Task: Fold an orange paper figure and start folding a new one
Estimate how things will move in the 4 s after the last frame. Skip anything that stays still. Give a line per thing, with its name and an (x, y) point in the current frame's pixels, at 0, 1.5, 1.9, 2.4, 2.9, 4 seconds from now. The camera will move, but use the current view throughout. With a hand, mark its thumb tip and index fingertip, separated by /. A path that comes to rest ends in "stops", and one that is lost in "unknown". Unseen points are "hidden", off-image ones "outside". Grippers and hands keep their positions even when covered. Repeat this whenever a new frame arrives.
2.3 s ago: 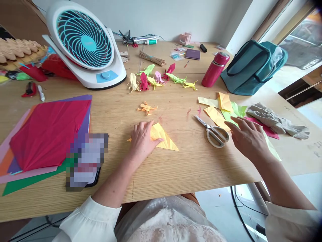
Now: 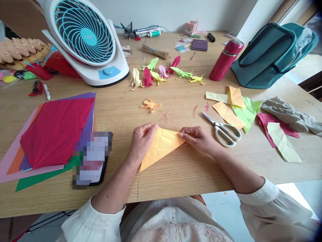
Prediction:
large orange folded paper triangle: (161, 145) (172, 144) (170, 141) (171, 127) (169, 136) (177, 141)
left hand: (157, 125)/(152, 137) (173, 139)/(170, 120) (169, 135)/(165, 116) (171, 140)/(167, 128) (157, 133)/(159, 132) (172, 161)/(179, 133)
right hand: (178, 137)/(181, 142) (182, 136)/(183, 140) (186, 127)/(188, 138) (191, 122)/(194, 126) (188, 131)/(188, 127) (192, 138)/(186, 129)

